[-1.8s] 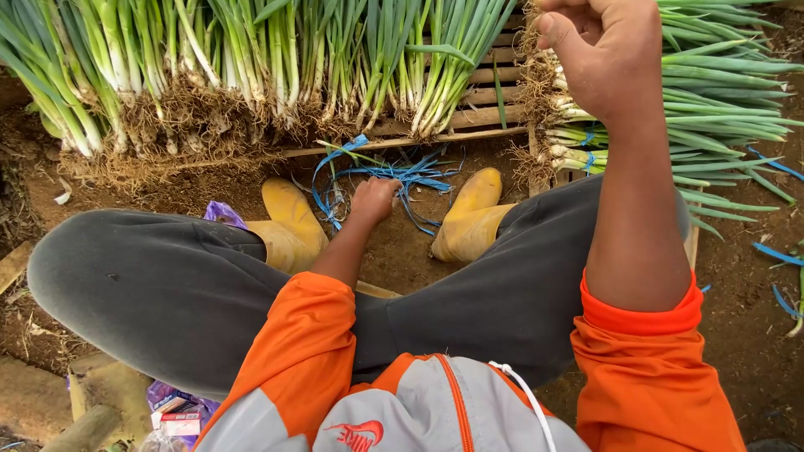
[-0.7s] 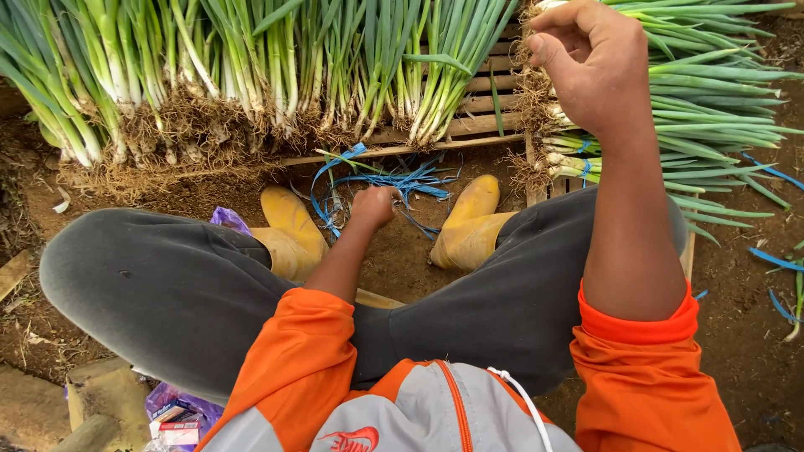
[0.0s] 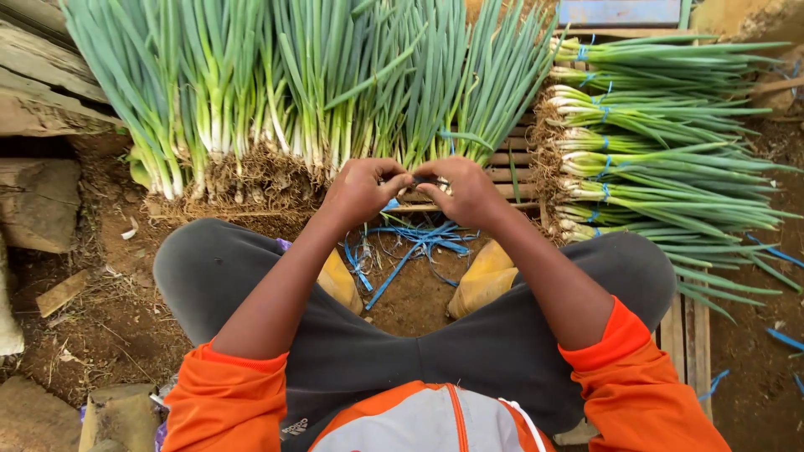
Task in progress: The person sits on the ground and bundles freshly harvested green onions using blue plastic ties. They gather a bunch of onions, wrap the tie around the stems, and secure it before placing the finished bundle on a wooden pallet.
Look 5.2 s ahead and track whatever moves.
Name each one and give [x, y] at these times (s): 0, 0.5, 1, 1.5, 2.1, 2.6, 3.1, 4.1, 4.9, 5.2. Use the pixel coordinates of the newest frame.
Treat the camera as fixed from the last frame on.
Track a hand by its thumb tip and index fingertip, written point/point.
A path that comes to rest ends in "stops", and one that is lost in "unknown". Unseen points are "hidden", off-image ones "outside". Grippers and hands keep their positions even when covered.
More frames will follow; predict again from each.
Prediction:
blue plastic tie: [408, 188] [384, 143] [370, 113] [392, 94] [428, 161] [477, 143] [390, 163] [367, 157] [347, 145] [346, 145]
left hand: [403, 182]/[406, 184] [306, 141]/[309, 148] [254, 124]/[262, 141] [235, 112]/[240, 118] [398, 179]/[415, 195] [394, 177]/[406, 196] [380, 181]/[393, 193] [359, 202]/[366, 206] [323, 175]/[328, 174] [322, 173]/[327, 171]
right hand: [422, 186]/[416, 172] [456, 147]/[452, 148] [494, 97]/[490, 99] [553, 87]/[546, 90] [468, 139]/[461, 145] [610, 93]/[603, 92] [406, 181]/[399, 176] [348, 99]/[339, 108] [326, 97]/[321, 102] [326, 97]/[321, 102]

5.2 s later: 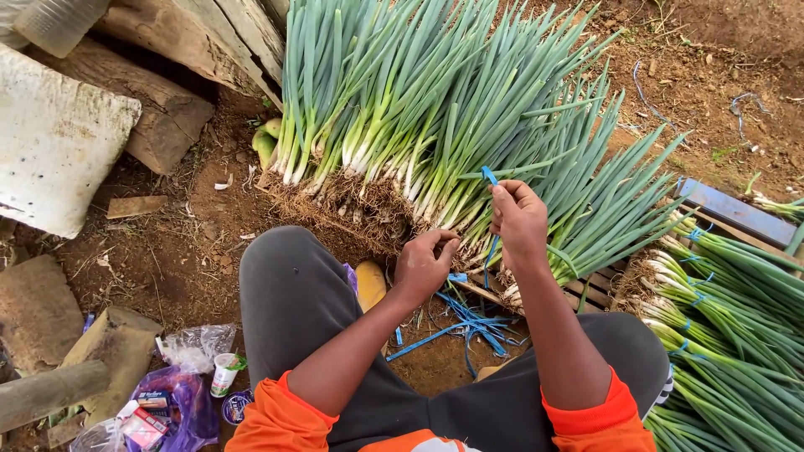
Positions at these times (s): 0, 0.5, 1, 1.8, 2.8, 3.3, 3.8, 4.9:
blue plastic tie: [492, 232] [512, 233] [548, 237] [561, 246] [572, 242] [576, 250] [576, 257] [509, 251]
bunch of green onions: [386, 98] [386, 98] [386, 98] [386, 98] [395, 90] [397, 85] [406, 84] [487, 178]
left hand: [454, 241]/[457, 240] [441, 228]/[436, 218] [438, 224]/[421, 191] [426, 210]/[419, 195] [379, 159]/[349, 142] [391, 138]/[354, 126] [422, 191]/[397, 173] [486, 262]/[478, 246]
right hand: [499, 187]/[491, 188] [521, 185]/[515, 186] [560, 196]/[554, 195] [576, 206]/[570, 204] [586, 206]/[580, 205] [580, 210]/[573, 208] [569, 216]/[559, 211] [484, 260]/[489, 254]

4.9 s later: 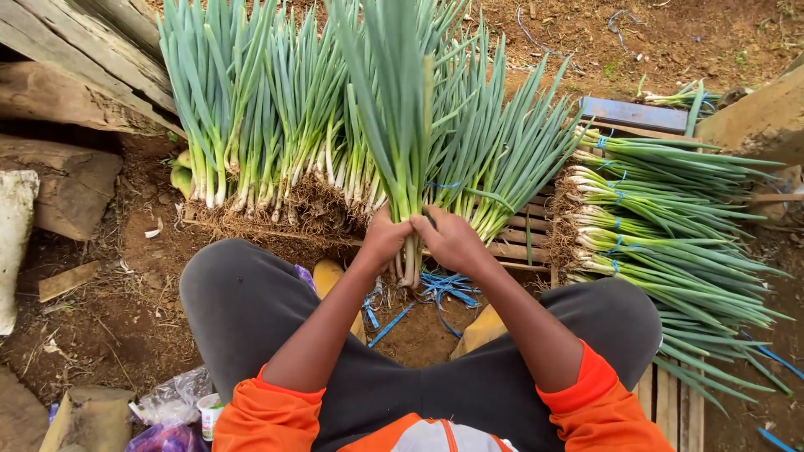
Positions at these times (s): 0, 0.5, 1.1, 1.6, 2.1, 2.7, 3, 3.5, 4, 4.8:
blue plastic tie: [437, 201] [456, 196] hidden hidden [458, 220] [462, 220] [453, 224] [446, 219] [439, 213] [440, 190]
bunch of green onions: [402, 144] [390, 154] [427, 168] [408, 168] [387, 171] [401, 168] [375, 173] [352, 188] [361, 188] [392, 185]
left hand: [422, 219]/[413, 208] [416, 214]/[408, 210] [448, 243]/[437, 233] [446, 242]/[438, 228] [446, 228]/[431, 218] [452, 222]/[438, 223] [443, 213]/[426, 210] [428, 206]/[415, 206] [435, 193]/[433, 190] [436, 173]/[457, 199]
right hand: [415, 215]/[424, 211] [472, 208]/[467, 205] [446, 230]/[437, 223] [444, 226]/[436, 221] [445, 222]/[439, 222] [449, 217]/[442, 219] [444, 215]/[436, 216] [444, 217]/[435, 217] [449, 220]/[440, 214] [437, 240]/[429, 227]

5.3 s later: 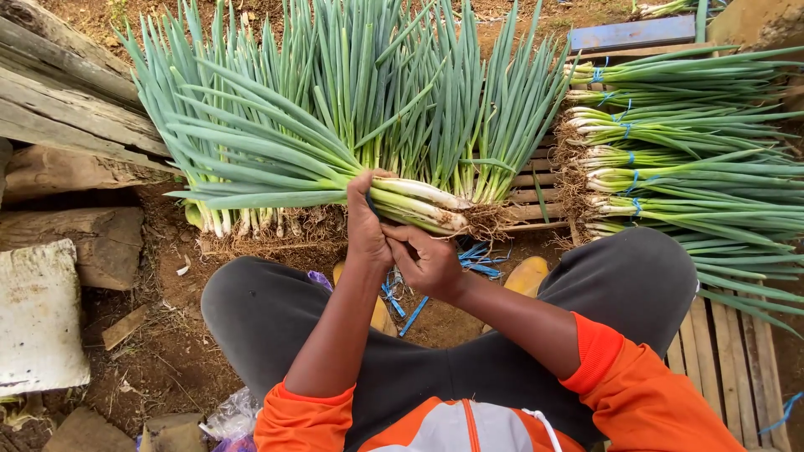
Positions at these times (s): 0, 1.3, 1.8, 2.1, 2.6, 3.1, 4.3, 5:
blue plastic tie: hidden hidden hidden hidden hidden [422, 202] [416, 196] [405, 192]
bunch of green onions: [329, 176] [356, 177] [395, 167] [398, 164] [407, 154] stops
left hand: [362, 174]/[377, 178] [392, 218]/[401, 230] [430, 228]/[421, 211] [439, 222]/[428, 209] [434, 202]/[406, 223] [416, 199]/[397, 217] [406, 193]/[395, 218] [406, 194]/[399, 204]
right hand: [393, 239]/[381, 231] [410, 234]/[403, 233] [409, 213]/[410, 212] [423, 202]/[421, 199] [432, 212]/[434, 214] [428, 204]/[424, 203] [415, 191]/[417, 190] [416, 189]/[415, 191]

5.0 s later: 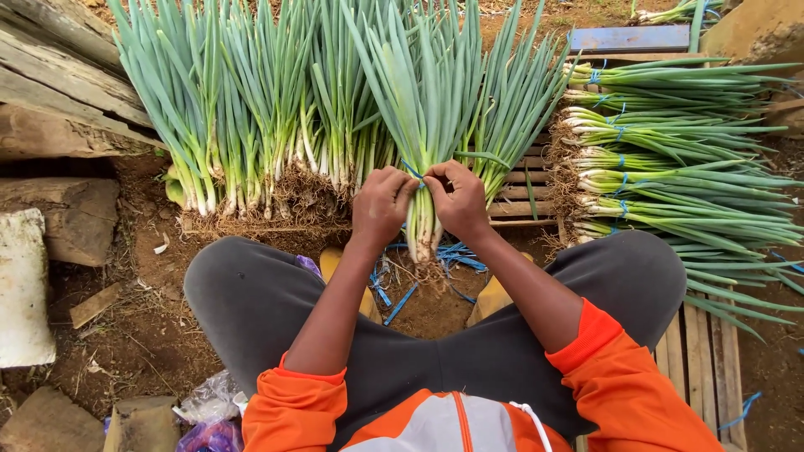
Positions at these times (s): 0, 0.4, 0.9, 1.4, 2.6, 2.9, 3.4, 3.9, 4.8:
blue plastic tie: [416, 177] [418, 182] [419, 186] [407, 186] [431, 192] [427, 194] [429, 199] [424, 197] [432, 196]
left hand: [416, 180]/[408, 189] [420, 183]/[413, 191] [422, 186]/[412, 189] [422, 181]/[411, 187] [423, 190]/[418, 190] [427, 196]/[421, 203] [419, 205]/[417, 204] [419, 190]/[415, 193] [427, 188]/[424, 193]
right hand: [427, 175]/[426, 176] [426, 175]/[426, 177] [426, 183]/[426, 182] [427, 188]/[422, 185] [433, 179]/[427, 187] [427, 185]/[425, 190] [437, 190]/[435, 170] [435, 193]/[437, 194] [441, 198]/[440, 206]

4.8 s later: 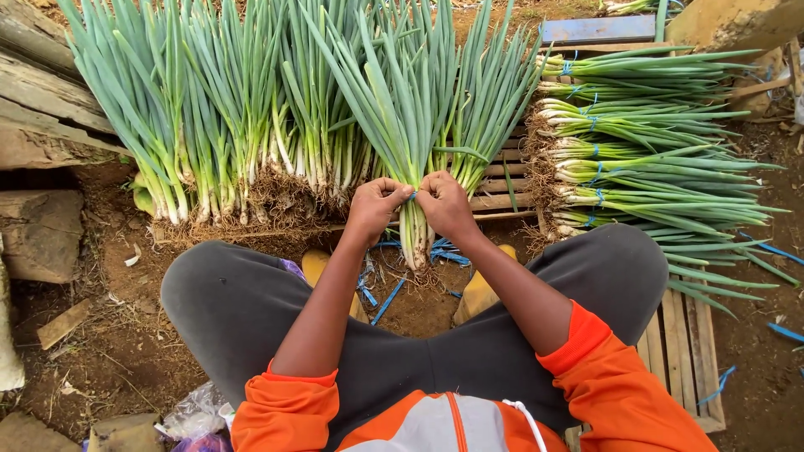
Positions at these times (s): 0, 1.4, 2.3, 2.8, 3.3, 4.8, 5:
blue plastic tie: [413, 195] [402, 197] [395, 196] [399, 196] [393, 196] [402, 209] [401, 213]
left hand: [408, 186]/[406, 191] [406, 198]/[398, 199] [396, 195]/[396, 202] [394, 196]/[395, 203] [396, 197]/[395, 197] stops
right hand: [423, 196]/[422, 204] [419, 192]/[421, 206] [407, 195]/[409, 197] [409, 196]/[409, 182] [405, 191]/[402, 187] [412, 205]/[404, 204] [413, 206]/[407, 204]

